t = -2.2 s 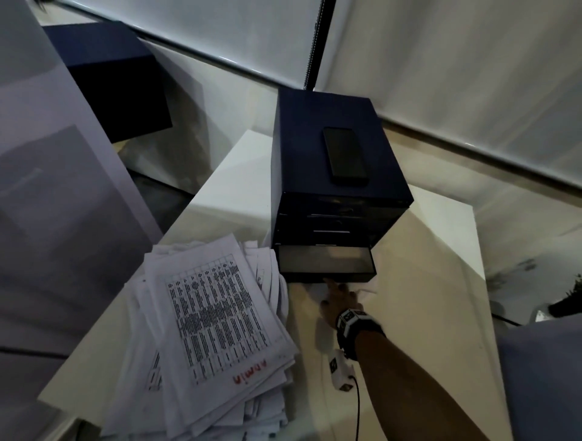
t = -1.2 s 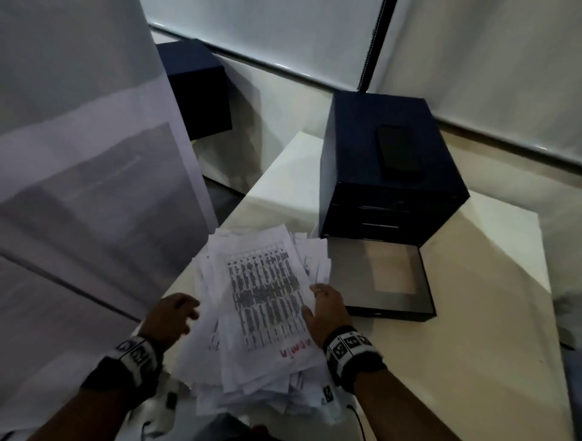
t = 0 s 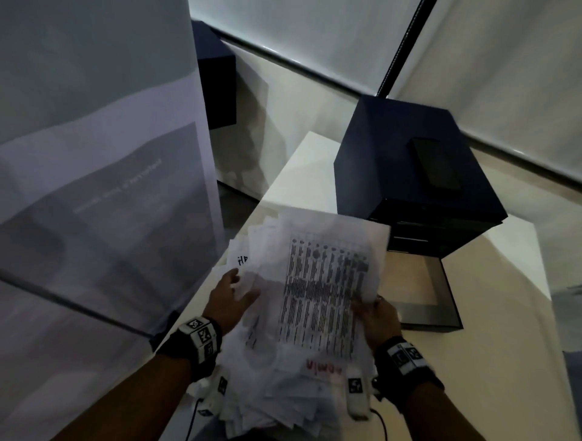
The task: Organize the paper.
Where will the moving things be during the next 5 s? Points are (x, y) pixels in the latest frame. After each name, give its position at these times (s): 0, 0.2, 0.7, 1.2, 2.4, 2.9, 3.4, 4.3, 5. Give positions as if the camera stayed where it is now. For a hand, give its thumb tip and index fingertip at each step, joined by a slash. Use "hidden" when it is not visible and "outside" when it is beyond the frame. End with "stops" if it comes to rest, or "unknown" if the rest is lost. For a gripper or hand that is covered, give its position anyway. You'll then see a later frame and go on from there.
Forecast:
stack of printed white papers: (318, 296) (322, 283) (311, 253) (249, 234) (262, 301) (260, 318) (273, 308) (295, 206) (300, 247)
left hand: (259, 288)/(239, 271) (271, 284)/(269, 277) (274, 271)/(267, 262) (212, 238)/(197, 234) (233, 301)/(220, 290) (239, 292)/(240, 286) (246, 283)/(226, 279) (233, 219)/(229, 187) (253, 226)/(258, 215)
right hand: (351, 300)/(354, 298) (344, 298)/(353, 294) (334, 283)/(340, 273) (296, 323)/(344, 302) (370, 289)/(371, 276) (369, 237)/(375, 227) (317, 294)/(319, 280) (349, 229)/(358, 209) (343, 243)/(358, 234)

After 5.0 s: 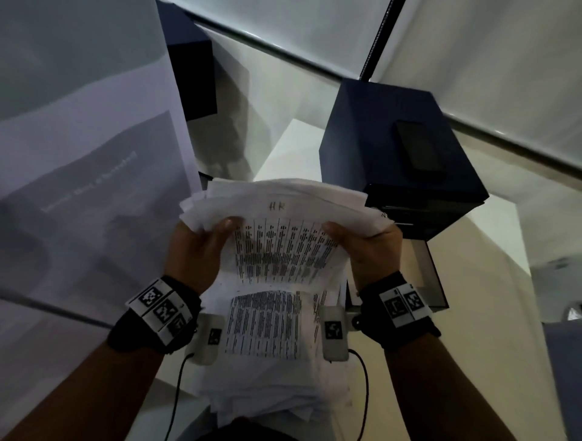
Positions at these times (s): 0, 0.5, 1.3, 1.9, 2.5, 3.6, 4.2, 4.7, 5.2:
stack of printed white papers: (284, 236) (281, 232) (273, 224) (209, 233) (207, 241) (230, 277) (200, 267) stops
left hand: (235, 217)/(238, 206) (227, 227)/(218, 211) (231, 240)/(226, 247) (168, 251)/(162, 247) (169, 258)/(164, 257) (195, 283)/(188, 267) (162, 278)/(153, 263) stops
right hand: (328, 230)/(342, 221) (321, 242)/(333, 230) (311, 252)/(317, 257) (274, 303)/(318, 285) (289, 293)/(308, 275) (301, 305)/(337, 294) (312, 300)/(321, 292) (327, 282)/(328, 280) (286, 303)/(316, 290)

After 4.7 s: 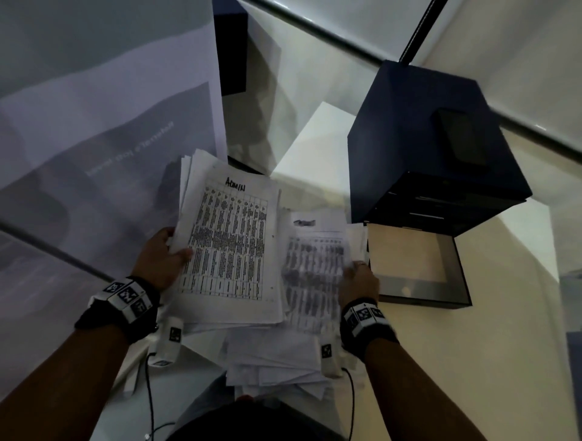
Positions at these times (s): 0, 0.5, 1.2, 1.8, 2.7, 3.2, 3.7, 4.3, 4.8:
stack of printed white papers: (229, 244) (232, 244) (230, 240) (259, 271) (262, 271) (246, 253) (258, 261) (282, 269) (276, 279)
left hand: (192, 249)/(185, 234) (194, 252)/(187, 236) (195, 249)/(190, 234) (226, 273)/(223, 264) (235, 264)/(214, 256) (205, 248)/(203, 235) (222, 257)/(215, 247) (228, 245)/(233, 257) (244, 262)/(227, 255)
right hand: (351, 269)/(351, 267) (307, 286)/(337, 276) (339, 270)/(346, 263) (406, 203)/(405, 192) (290, 273)/(308, 257) (312, 288)/(339, 278) (402, 230)/(401, 214) (321, 263)/(329, 243) (306, 273)/(325, 250)

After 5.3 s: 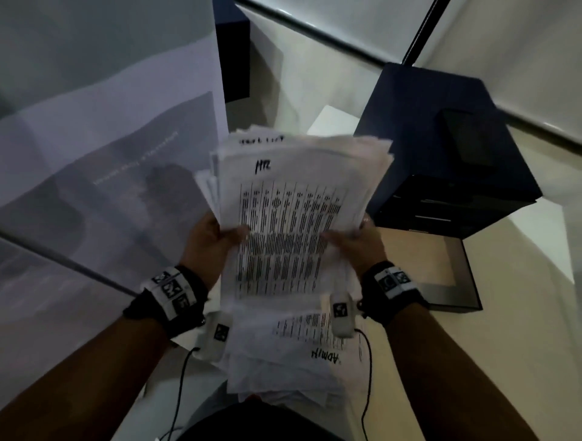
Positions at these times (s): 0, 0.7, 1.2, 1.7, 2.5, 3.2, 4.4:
stack of printed white papers: (289, 227) (307, 213) (247, 217) (272, 280) (279, 283) (227, 240) (296, 284)
left hand: (247, 227)/(244, 211) (266, 219)/(264, 225) (214, 222)/(211, 224) (254, 266)/(242, 272) (252, 263)/(239, 255) (192, 236)/(181, 221) (229, 242)/(234, 254)
right hand: (322, 233)/(340, 212) (325, 288)/(362, 273) (327, 295)/(361, 274) (421, 218)/(438, 213) (316, 279)/(323, 264) (320, 305)/(358, 285) (343, 274)/(357, 256)

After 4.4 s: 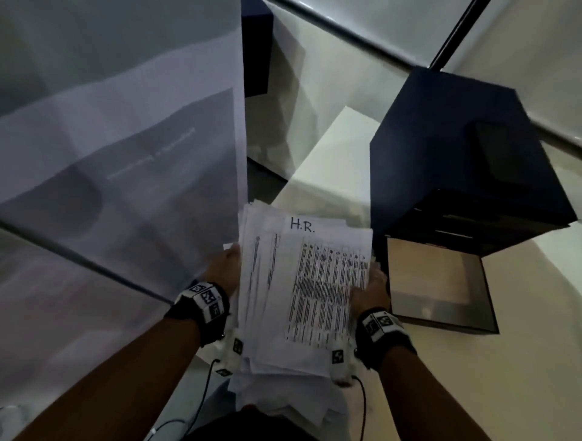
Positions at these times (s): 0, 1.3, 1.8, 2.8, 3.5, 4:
stack of printed white papers: (305, 291) (334, 236) (286, 202) (237, 223) (241, 228) (250, 230)
left hand: (239, 244)/(243, 256) (298, 246)/(291, 225) (250, 205)/(242, 200) (202, 230)/(190, 242) (210, 232)/(199, 238) (220, 233)/(207, 237)
right hand: (354, 285)/(369, 267) (352, 257)/(360, 250) (319, 315)/(372, 305) (342, 274)/(348, 244) (362, 279)/(372, 266) (340, 310)/(353, 304)

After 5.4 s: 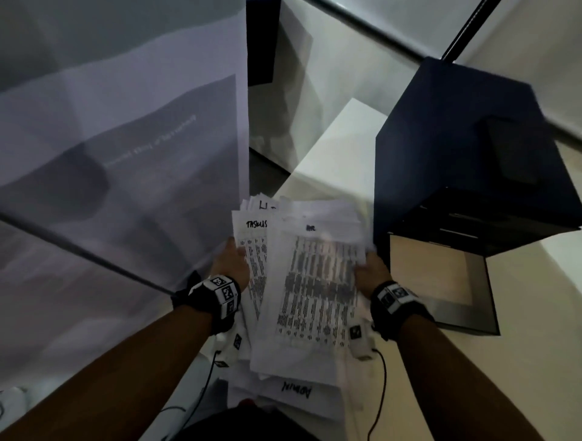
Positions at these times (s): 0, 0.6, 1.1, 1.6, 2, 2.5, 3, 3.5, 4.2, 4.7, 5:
stack of printed white papers: (305, 289) (289, 294) (325, 208) (314, 224) (281, 180) (259, 235) (264, 274) (304, 282) (301, 291) (285, 275) (287, 276)
left hand: (238, 252)/(242, 244) (262, 256)/(253, 245) (262, 176)/(270, 194) (285, 231)/(281, 212) (253, 185)/(247, 181) (239, 224)/(229, 231) (249, 256)/(242, 253) (241, 250)/(233, 245) (236, 247)/(233, 243) (256, 249)/(240, 243) (257, 260)/(249, 246)
right hand: (354, 262)/(352, 255) (316, 288)/(340, 266) (375, 221)/(386, 206) (342, 258)/(362, 237) (312, 313)/(366, 289) (373, 286)/(373, 284) (424, 228)/(425, 227) (363, 267)/(365, 270) (370, 280)/(367, 275) (333, 277)/(344, 258) (316, 273)/(346, 254)

